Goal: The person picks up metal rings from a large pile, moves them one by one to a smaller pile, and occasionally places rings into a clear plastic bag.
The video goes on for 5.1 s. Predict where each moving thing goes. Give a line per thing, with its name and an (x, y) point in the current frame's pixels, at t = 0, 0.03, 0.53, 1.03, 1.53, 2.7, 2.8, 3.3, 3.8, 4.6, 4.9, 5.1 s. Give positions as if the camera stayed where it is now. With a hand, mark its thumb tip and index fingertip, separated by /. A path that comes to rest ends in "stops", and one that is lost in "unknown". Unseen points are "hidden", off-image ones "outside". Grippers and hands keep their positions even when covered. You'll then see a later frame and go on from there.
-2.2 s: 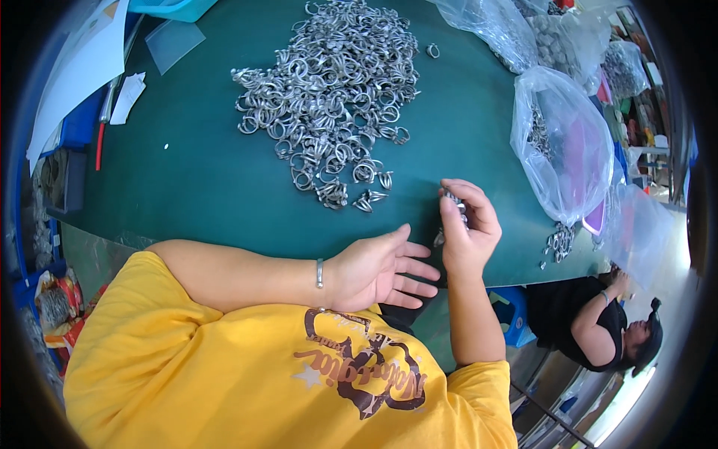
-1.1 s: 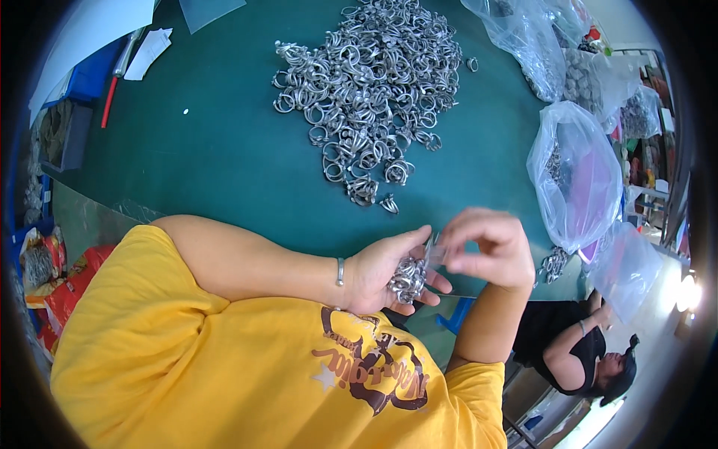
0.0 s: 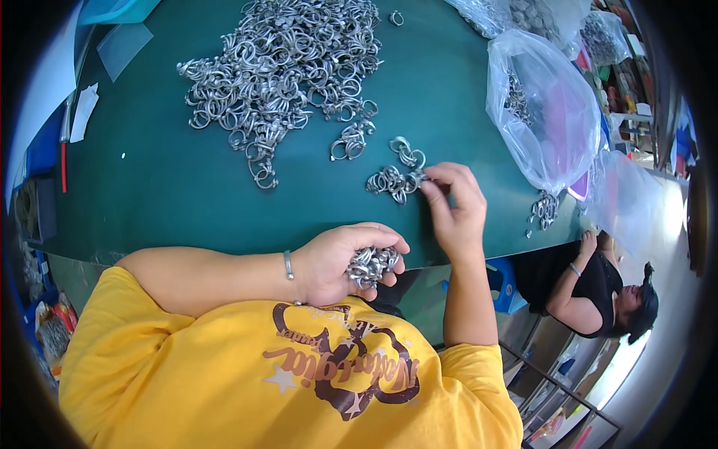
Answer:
handful of silver metal rings: (371, 266) (371, 266) (368, 266) (370, 267) (370, 268) (372, 269) (372, 269) (376, 254) (361, 240) (380, 233) (380, 235) (383, 239)
small cluster of silver rings: (390, 183) (390, 183) (390, 183) (390, 183) (390, 183) (393, 182) (392, 184) (412, 183) hidden hidden hidden hidden
right hand: (430, 184)/(431, 171) (435, 184)/(437, 171) (465, 191)/(471, 186) (449, 188)/(456, 175) (424, 191)/(431, 179) (408, 187)/(412, 169) (405, 192)/(401, 168) (404, 181)/(410, 163) (359, 243)/(363, 205) (416, 156)/(412, 151) (382, 139)/(380, 136) (378, 134)/(381, 135)

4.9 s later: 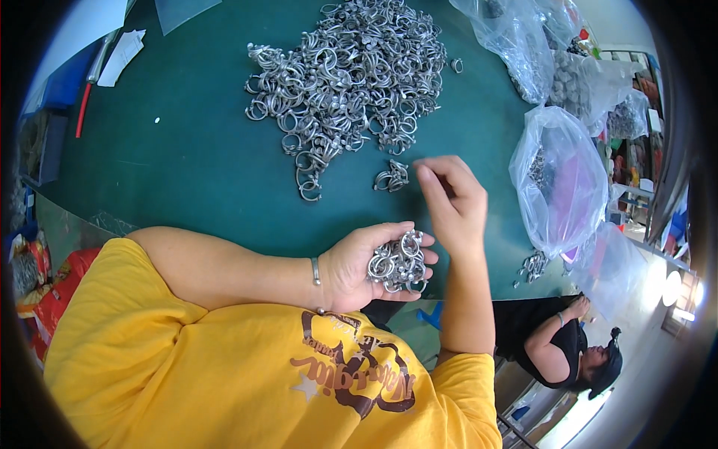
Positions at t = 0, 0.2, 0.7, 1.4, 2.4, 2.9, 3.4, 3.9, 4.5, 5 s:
handful of silver metal rings: (397, 264) (399, 268) (397, 261) (394, 252) (396, 265) (396, 267) (396, 275) (395, 303) (397, 304) (399, 298)
small cluster of silver rings: (392, 176) (401, 180) (438, 194) (427, 242) hidden hidden hidden hidden hidden hidden
right hand: (421, 179)/(420, 176) (416, 172)/(418, 173) (445, 185)/(443, 191) (412, 237)/(429, 225) (472, 205)/(471, 198) (442, 203)/(457, 195) (456, 162)/(468, 148) (442, 170)/(445, 142) (386, 189)/(394, 173) (394, 157)/(400, 150)

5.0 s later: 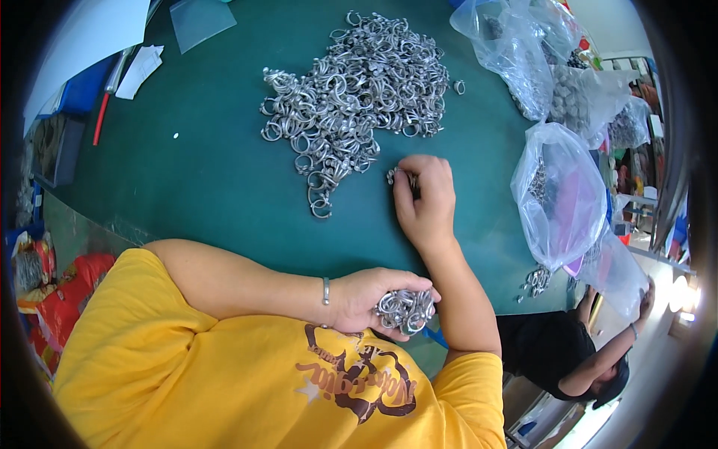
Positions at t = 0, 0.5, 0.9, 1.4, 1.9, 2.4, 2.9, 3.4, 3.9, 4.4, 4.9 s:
handful of silver metal rings: (405, 311) (475, 217) hidden hidden hidden hidden hidden hidden hidden hidden hidden
silver metal ring: (459, 88) (459, 88) (459, 88) (454, 110) hidden hidden hidden hidden hidden hidden hidden
silver metal ring: hidden hidden hidden hidden hidden hidden hidden (384, 224) (173, 132) (139, 131) (111, 132)
left hand: (423, 280)/(436, 297) (487, 180)/(499, 197) (547, 179)/(539, 176) (313, 177)/(315, 159) (341, 199)/(347, 181) (322, 188)/(327, 180) (372, 216)/(377, 202) (375, 220)/(385, 209) (174, 129)/(172, 125) (144, 115)/(142, 103) (369, 251)/(374, 250)
right hand: (401, 176)/(406, 169) (545, 202)/(550, 203) (561, 192)/(564, 187) (449, 116)/(451, 105) (402, 163)/(402, 153) (417, 156)/(414, 148) (447, 195)/(448, 188) (447, 195)/(451, 185) (473, 180)/(482, 160) (430, 214)/(430, 199) (417, 206)/(428, 190)

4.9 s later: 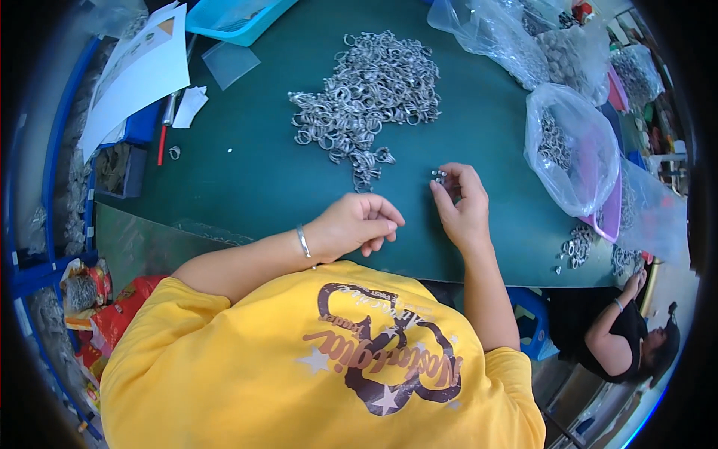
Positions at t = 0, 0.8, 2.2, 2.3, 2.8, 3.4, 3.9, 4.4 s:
handful of silver metal rings: (442, 180) (422, 163) (358, 244) stops
small cluster of silver rings: (366, 168) (366, 168) (371, 181) (386, 175) (451, 179) (479, 186) (480, 211) (473, 199)
left hand: (394, 224)/(399, 224) (368, 217)/(380, 226) (372, 219)/(379, 237) (372, 221)/(377, 238) (371, 219)/(378, 239) (369, 217)/(377, 234) stops
right hand: (434, 184)/(440, 168) (410, 160)/(413, 154) (384, 178)/(380, 160) (393, 180)/(393, 162) (478, 176)/(479, 176) (479, 199)/(484, 181) (491, 208)/(489, 200) (497, 209)/(496, 199)

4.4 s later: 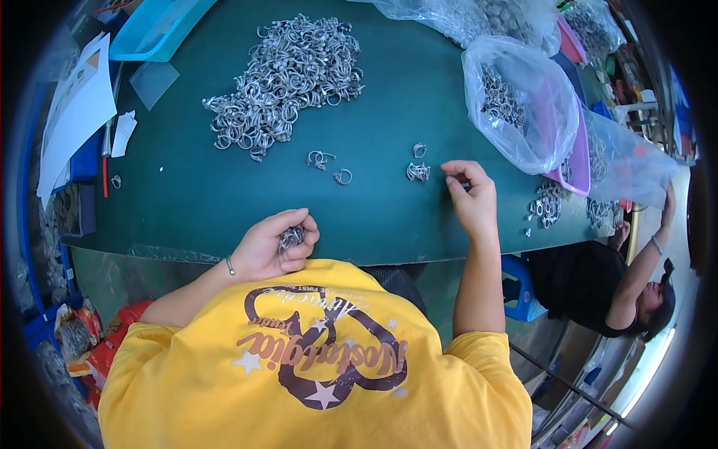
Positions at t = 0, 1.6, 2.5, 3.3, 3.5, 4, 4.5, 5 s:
small cluster of silver rings: (417, 172) (358, 156) (369, 142) hidden hidden hidden hidden hidden
left hand: (299, 208)/(308, 226) (307, 208)/(316, 219) (310, 205)/(321, 218) unknown
right hand: (446, 178)/(444, 167) (366, 140)/(347, 151) (384, 112)/(364, 128) (307, 117)/(306, 108) (326, 116)/(326, 125) (335, 131)/(331, 140) (281, 180)/(273, 167) (350, 186)/(337, 155)

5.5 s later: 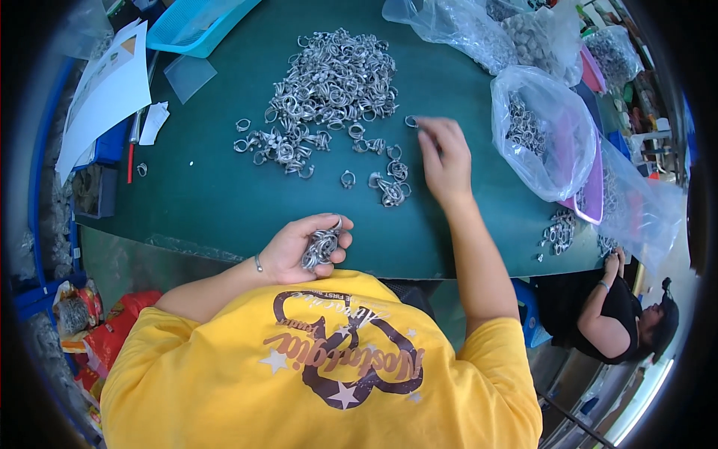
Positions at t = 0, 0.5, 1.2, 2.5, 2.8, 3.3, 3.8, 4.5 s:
small cluster of silver rings: (390, 190) (390, 190) (390, 190) (407, 203) (409, 199) (384, 160) (395, 164) (393, 183)
right hand: (418, 139)/(419, 127) (418, 180)/(419, 173) (417, 176)/(419, 151) (404, 213)/(412, 193) (393, 202)/(392, 174) (381, 159)/(382, 147) (384, 168)/(393, 147) (378, 184)/(378, 163)

